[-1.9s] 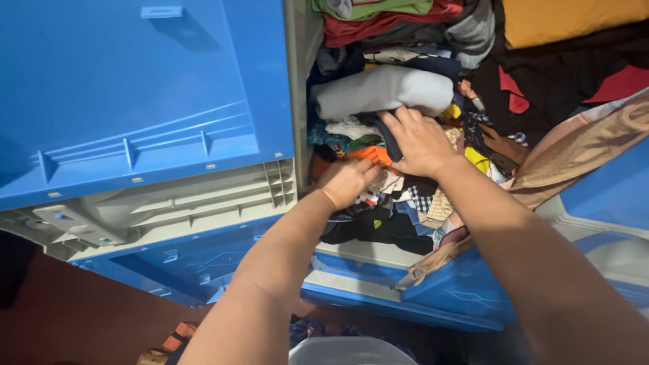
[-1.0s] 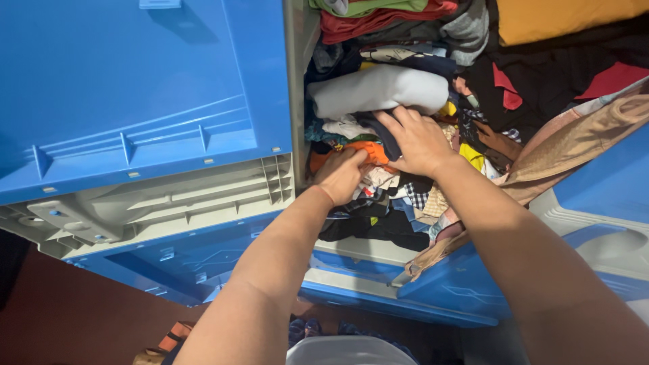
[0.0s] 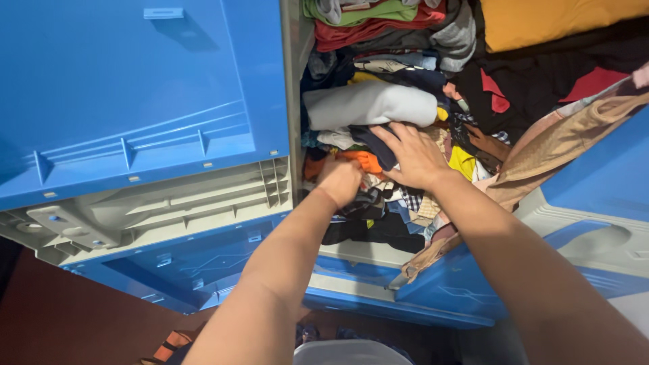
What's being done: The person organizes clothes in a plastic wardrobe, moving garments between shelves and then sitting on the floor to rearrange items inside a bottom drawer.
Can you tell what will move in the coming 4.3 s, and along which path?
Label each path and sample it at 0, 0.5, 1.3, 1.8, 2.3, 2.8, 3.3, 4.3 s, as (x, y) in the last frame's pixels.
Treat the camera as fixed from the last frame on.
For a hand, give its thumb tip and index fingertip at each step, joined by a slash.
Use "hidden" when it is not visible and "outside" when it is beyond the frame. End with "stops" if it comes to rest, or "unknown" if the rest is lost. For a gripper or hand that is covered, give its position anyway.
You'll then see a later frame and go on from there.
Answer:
gray and black checked garment: hidden (348, 203) (350, 199) (358, 197) (362, 228) (369, 147) (395, 118) outside
left hand: (356, 178)/(357, 179) (350, 170)/(351, 170) (346, 184)/(352, 174) (342, 178)/(349, 169) (363, 195)/(380, 197) (300, 107)/(365, 103) (330, 64)/(395, 61) outside
right hand: (386, 172)/(375, 127) (379, 200)/(374, 191) (360, 212)/(357, 194) (362, 203)/(361, 190) (377, 217)/(365, 208) (416, 93)/(414, 73) outside outside

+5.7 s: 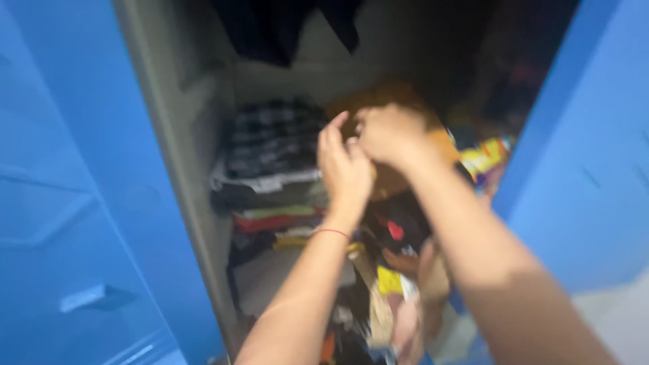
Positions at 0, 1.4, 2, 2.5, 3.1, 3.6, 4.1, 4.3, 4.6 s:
bright multicolored garment: (485, 156) (485, 156) (485, 156) (521, 126) (517, 156) (516, 152) (517, 133) (501, 123) (501, 125)
plain gray garment: hidden hidden hidden hidden (567, 143) (567, 143) (567, 143) (567, 143) (528, 154)
left hand: (352, 142)/(345, 116) outside outside (515, 155)/(521, 136) (520, 125)/(503, 126) (516, 122)/(503, 127) (513, 135)/(509, 124) (500, 122)/(496, 118) (504, 124)/(495, 124)
right hand: (359, 135)/(362, 129) outside outside (530, 143)/(524, 134) (518, 145)/(531, 128) (518, 160)/(527, 134) (531, 130)/(534, 125) (551, 143)/(561, 143) (523, 154)/(551, 156)

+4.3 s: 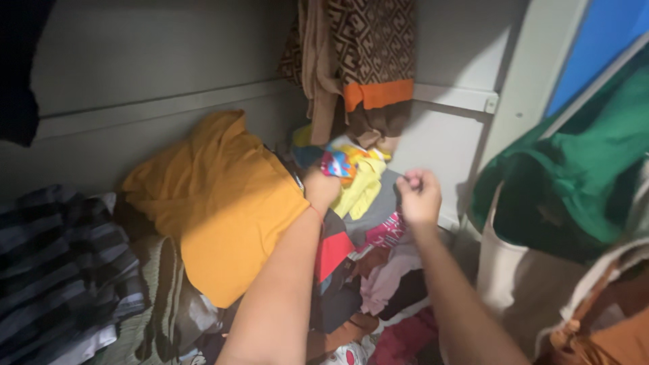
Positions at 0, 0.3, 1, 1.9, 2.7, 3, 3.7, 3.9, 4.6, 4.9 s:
bright multicolored garment: (343, 162) (343, 166) (330, 160) (335, 164) (352, 188) (351, 182) (349, 167) (351, 169) (361, 302) (361, 302)
pale yellow garment: (360, 188) (361, 191) (339, 154) (345, 160) hidden hidden hidden hidden hidden hidden
plain gray garment: (377, 208) (379, 202) (360, 182) (365, 173) (381, 185) (378, 181) (376, 165) (379, 169) (404, 214) (414, 231)
pink patterned shorts: (385, 231) (385, 231) (385, 231) (372, 197) (365, 232) (365, 229) (395, 237) (433, 261) hidden outside
left hand: (340, 166)/(335, 161) (345, 169)/(336, 168) (342, 180)/(319, 156) (345, 187)/(316, 159) (350, 223)/(334, 164) (341, 211)/(335, 161) (334, 190)/(334, 147) (340, 194)/(334, 151) outside/(369, 272) outside
right hand: (398, 179)/(407, 175) (376, 194)/(402, 187) (338, 220)/(346, 201) (346, 205)/(356, 198) (364, 212)/(358, 204) (376, 203)/(364, 201) (419, 199)/(405, 191) (463, 189)/(449, 172) (417, 308)/(383, 268) (367, 332)/(346, 318)

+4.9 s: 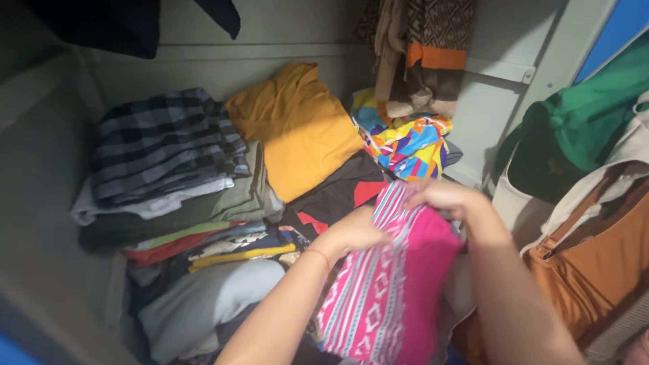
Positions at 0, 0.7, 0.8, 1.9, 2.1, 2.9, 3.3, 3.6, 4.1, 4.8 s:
pink patterned shorts: (390, 279) (351, 259) (351, 259) (351, 259) (351, 259) (372, 242) (363, 196) (388, 211) outside outside
dark teal garment: hidden (375, 198) (372, 191) (379, 169) (396, 162) (533, 255) (413, 262) (396, 268) outside outside
left hand: (395, 242)/(401, 224) (366, 229)/(358, 223) (358, 222)/(351, 212) (349, 210)/(347, 199) (352, 211)/(348, 200) (361, 199)/(374, 205) (381, 199)/(407, 205) (403, 236)/(414, 226) outside outside
right hand: (404, 208)/(390, 200) (367, 169)/(367, 168) (370, 164)/(366, 164) (395, 147)/(399, 140) (421, 138)/(428, 130) (531, 165)/(505, 157) (404, 180)/(404, 167) (416, 213)/(427, 180) outside outside

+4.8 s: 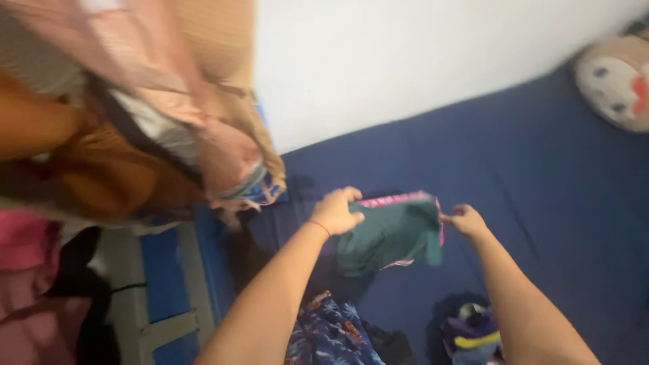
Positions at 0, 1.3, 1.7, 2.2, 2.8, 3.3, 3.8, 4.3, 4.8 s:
left hand: (360, 216)/(357, 198) (111, 358)/(97, 345) outside outside outside outside outside outside outside
right hand: (437, 215)/(451, 204) (135, 329)/(125, 337) (114, 348)/outside outside outside outside (159, 360)/(161, 355) outside outside

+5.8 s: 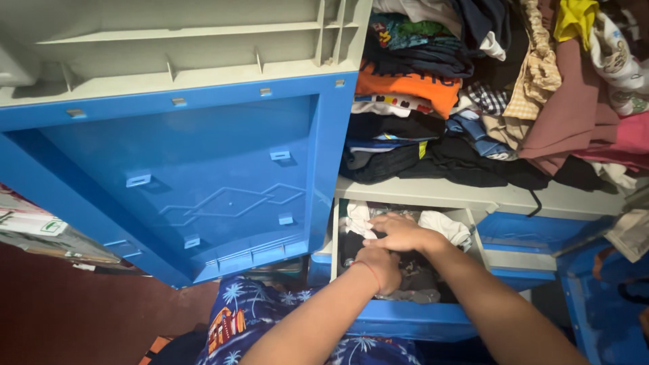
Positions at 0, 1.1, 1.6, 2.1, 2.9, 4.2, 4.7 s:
camouflage print underwear: hidden (374, 261) (417, 251) (410, 245) hidden hidden hidden
light gray underwear: (414, 291) (380, 288) (470, 295) (447, 284) (436, 265) stops
black underwear: (355, 248) (399, 220) (399, 220) (399, 220) (387, 225) (395, 217) (412, 221)
left hand: (402, 271)/(393, 260) (361, 219)/(371, 211) (352, 228)/(368, 217) (390, 246)/(384, 237) (410, 273)/(381, 259) (396, 235)/(386, 227) (402, 231)/(385, 222)
right hand: (368, 246)/(373, 228) (390, 297)/(362, 242) (440, 274)/(433, 257) (428, 266)/(420, 244) (388, 209)/(389, 201) (401, 213)/(408, 199) (435, 190)/(436, 187)

